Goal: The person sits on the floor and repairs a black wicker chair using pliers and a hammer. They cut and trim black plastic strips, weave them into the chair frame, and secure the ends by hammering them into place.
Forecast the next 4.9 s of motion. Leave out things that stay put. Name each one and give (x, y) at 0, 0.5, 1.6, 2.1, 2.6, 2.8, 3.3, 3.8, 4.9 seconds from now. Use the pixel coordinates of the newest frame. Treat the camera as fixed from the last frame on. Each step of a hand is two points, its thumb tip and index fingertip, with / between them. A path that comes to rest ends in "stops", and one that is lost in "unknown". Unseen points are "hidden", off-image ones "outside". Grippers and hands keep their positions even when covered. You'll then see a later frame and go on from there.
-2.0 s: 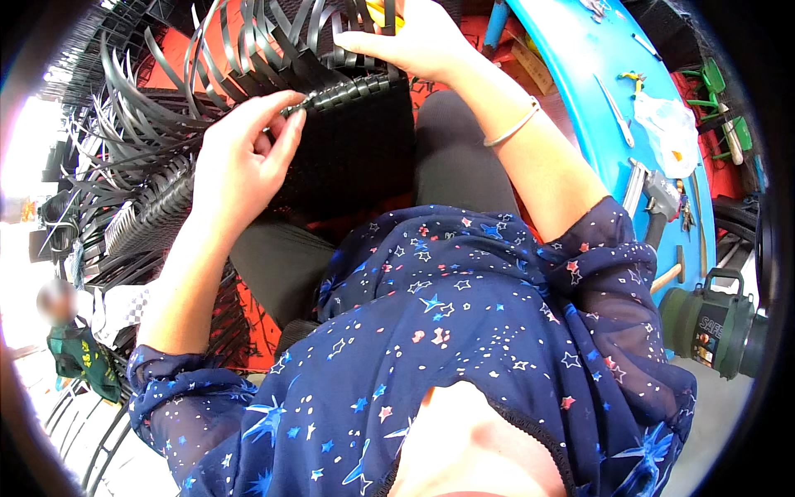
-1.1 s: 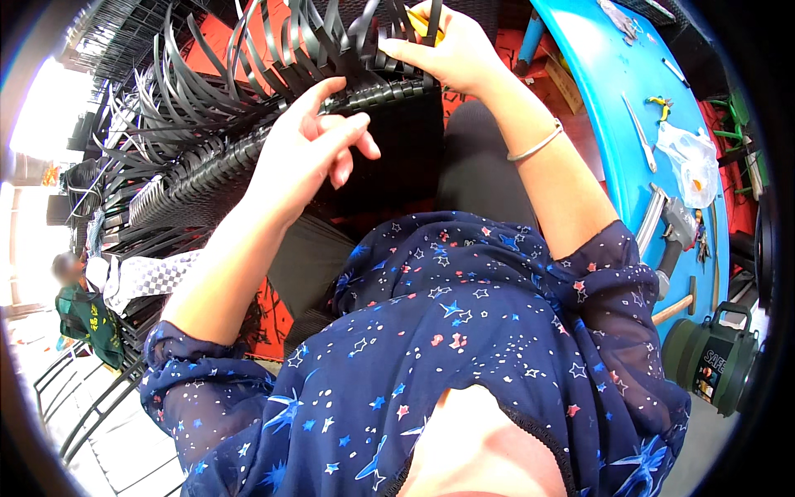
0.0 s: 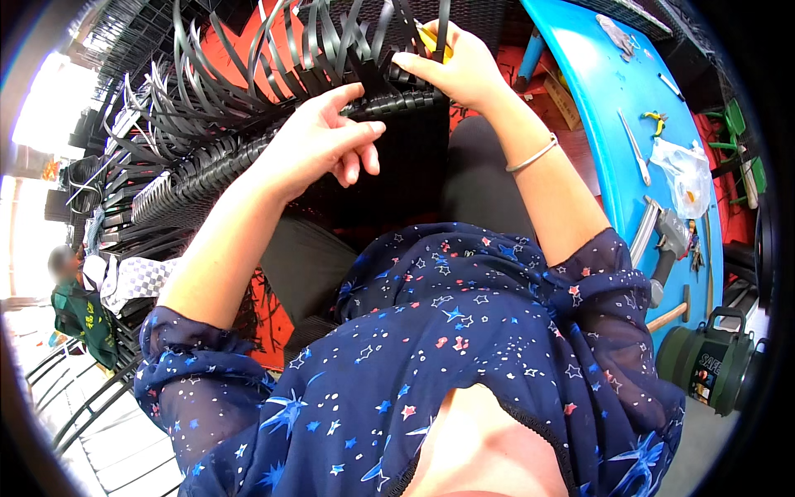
yellow-handled cutting pliers: (434, 42) (433, 45) (484, 193) (459, 102) (472, 107) (466, 95) (459, 86) (452, 83) (442, 85)
left hand: (386, 129)/(356, 94) (370, 117)/(356, 114) (388, 87)/(370, 102) (392, 89)/(392, 91) (397, 78)/(382, 94) (398, 79)/(384, 95) (399, 76)/(375, 98) (398, 77)/(377, 97) (388, 79)/(368, 104)
right hand: (398, 62)/(418, 42) (396, 67)/(418, 44) (478, 207)/(471, 138) (449, 125)/(495, 101) (466, 130)/(507, 108) (458, 119)/(500, 97) (451, 108)/(496, 90) (442, 106)/(487, 80) (434, 109)/(482, 82)

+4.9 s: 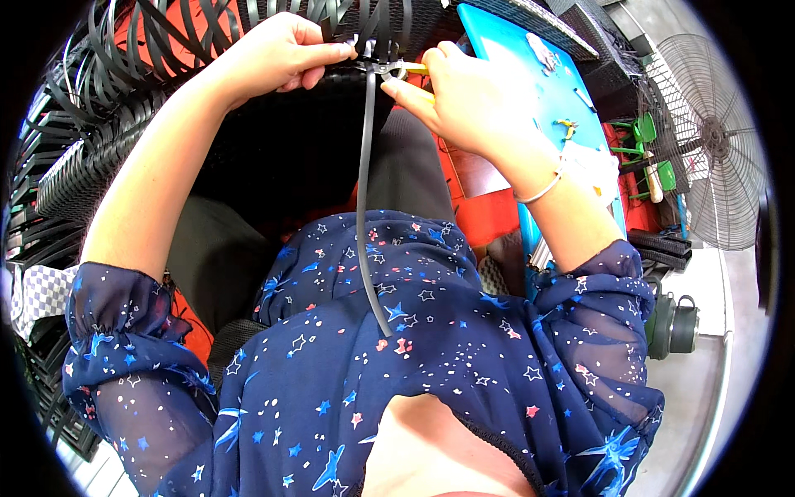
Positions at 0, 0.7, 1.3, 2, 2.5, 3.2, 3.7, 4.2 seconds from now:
yellow-handled cutting pliers: (400, 70) (395, 72) (394, 75) (393, 72) (387, 69) (393, 72) (380, 64) (381, 66)
left hand: (350, 54)/(320, 77) (353, 50)/(310, 76) (351, 44)/(313, 72) (345, 29)/(302, 73) (333, 31)/(330, 61) (339, 24)/(343, 54) (332, 22)/(339, 54) (318, 19)/(331, 48)
right hand: (389, 91)/(436, 73) (382, 90)/(428, 79) (378, 93)/(420, 82) (379, 91)/(423, 77) (373, 88)/(412, 73) (379, 93)/(423, 79) (367, 86)/(407, 68) (368, 87)/(408, 69)

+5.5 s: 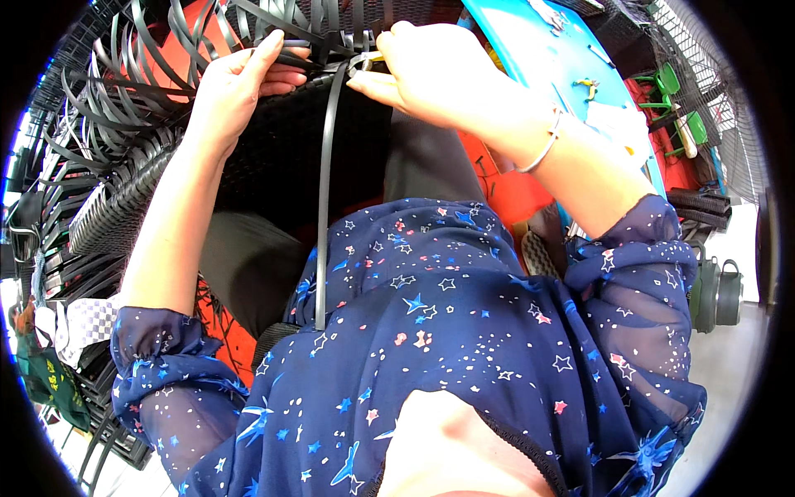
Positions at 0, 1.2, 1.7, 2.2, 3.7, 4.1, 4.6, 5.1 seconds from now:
black woven wicker chair panel: (251, 149) (242, 134) (244, 148) (272, 140) (235, 168) (258, 158) stops
yellow-handled cutting pliers: (368, 60) (390, 43) (456, 34) hidden (611, 120) stops
gray pneumatic staple gun: hidden (630, 192) (630, 192) (630, 192) (594, 110) (463, 60) (435, 67) (422, 63)
left hand: (277, 38)/(299, 52) (288, 73)/(279, 35) (279, 93)/(269, 56) (246, 109)/(248, 69) (313, 100)/(308, 71) (348, 95)/(346, 67) (352, 100)/(349, 73) (353, 103)/(350, 77)
right hand: (358, 83)/(395, 57) (384, 67)/(406, 44) (442, 42)/(432, 43) (557, 73)/(584, 71) (619, 134)/(586, 114) (476, 57)/(484, 58) (463, 56)/(496, 57) (458, 60)/(482, 60)

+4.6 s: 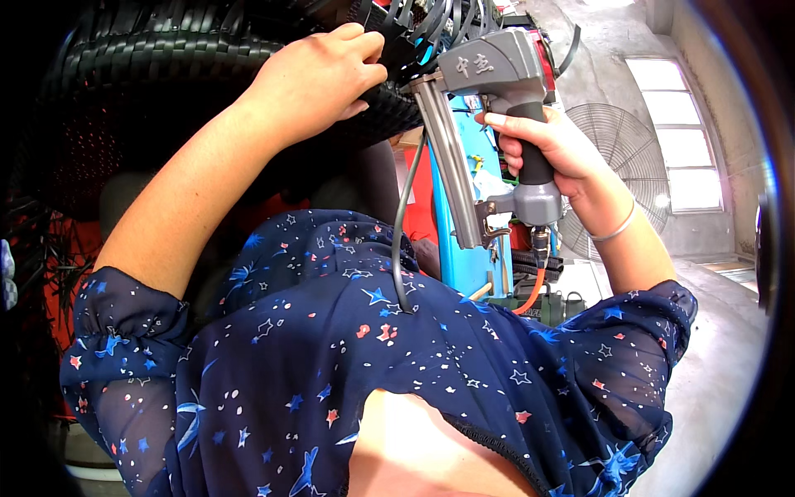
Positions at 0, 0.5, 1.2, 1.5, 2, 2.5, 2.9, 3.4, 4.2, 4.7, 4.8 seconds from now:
black woven wicker chair panel: (224, 106) (223, 105) (231, 107) (216, 115) (259, 97) (269, 93) (300, 94) (283, 98) (275, 69) (232, 63) (235, 62)
gray pneumatic staple gun: (491, 122) (487, 114) (510, 125) (547, 149) (542, 236) (526, 271) (517, 267) stops
left hand: (354, 98)/(374, 74) (353, 100)/(370, 77) (358, 101)/(377, 80) (351, 105)/(369, 82) (325, 82)/(354, 51) (326, 73)/(346, 52) (332, 57)/(349, 29) (311, 42)/(322, 26) (315, 44)/(325, 26) (319, 47)/(332, 25) (315, 49)/(333, 27)
right hand: (489, 121)/(503, 131) (483, 121)/(491, 128) (478, 123)/(499, 128) (511, 146)/(499, 142) (528, 241)/(517, 241) (517, 272)/(509, 276) (529, 251)/(530, 254) (495, 209)/(497, 216) (508, 208)/(515, 210) (492, 213)/(496, 217) (493, 214)/(498, 218)

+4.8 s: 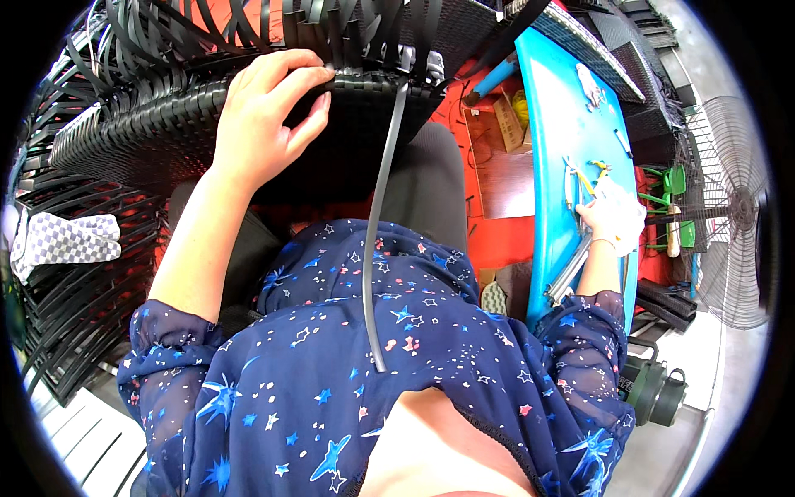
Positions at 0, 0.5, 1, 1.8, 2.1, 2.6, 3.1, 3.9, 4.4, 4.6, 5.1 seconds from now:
black woven wicker chair panel: (255, 130) (256, 131) (259, 129) (254, 125) (249, 124) (235, 127) (233, 128) (263, 125) (268, 122) (274, 121) (287, 111)
long flat metal weaving tool: (578, 199) (578, 199) (579, 208) (658, 223) (689, 246) (607, 200) (427, 121) (455, 101) (439, 97) (556, 112) (545, 155)
left hand: (318, 96)/(323, 74) (331, 98)/(339, 76) (337, 98)/(341, 76) (341, 96)/(345, 73) (338, 91)/(343, 67) (345, 90)/(348, 65) (352, 90)/(351, 71) (368, 89)/(373, 68) (373, 96)/(381, 75) (374, 95)/(385, 73) (372, 97)/(401, 62)
right hand: (580, 204)/(587, 207) (583, 214)/(589, 219) (576, 207)/(584, 216) (635, 227)/(631, 235) (666, 243)/(663, 229) (534, 182)/(552, 130) (495, 172)/(485, 133) (495, 147)/(491, 125) (461, 156)/(459, 126) (530, 162)/(541, 130) (545, 192)/(551, 174)

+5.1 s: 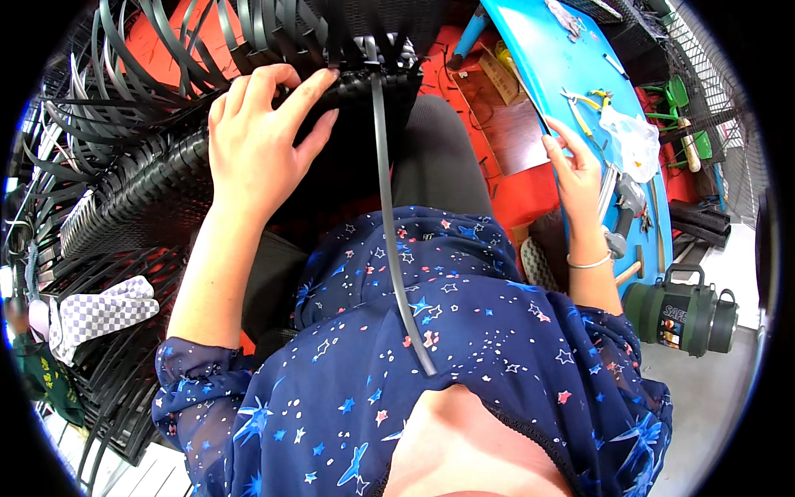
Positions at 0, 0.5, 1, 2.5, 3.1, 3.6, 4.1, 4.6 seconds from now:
black woven wicker chair panel: (248, 159) (253, 136) (269, 123) (215, 162) (215, 151) (217, 158) (203, 181) (213, 179)
yellow-handled cutting pliers: (578, 106) (578, 106) (578, 106) (426, 301) (332, 313) (451, 128) (392, 116) (397, 121)
long flat metal weaving tool: (532, 102) (550, 94) (581, 117) (586, 122) stops
left hand: (323, 112)/(332, 70) (324, 81)/(319, 45) (319, 68)/(316, 30) (259, 69)/(236, 43) (238, 92)/(220, 63) (239, 74)/(216, 59) (222, 89)/(198, 96) (221, 112)/(217, 93)
right hand: (545, 141)/(546, 120) (558, 124)/(559, 105) (590, 128)/(592, 119) (482, 312)/(460, 304) (361, 332)/(314, 314) (429, 185)/(410, 137) (401, 153)/(398, 100) (408, 153)/(406, 107)

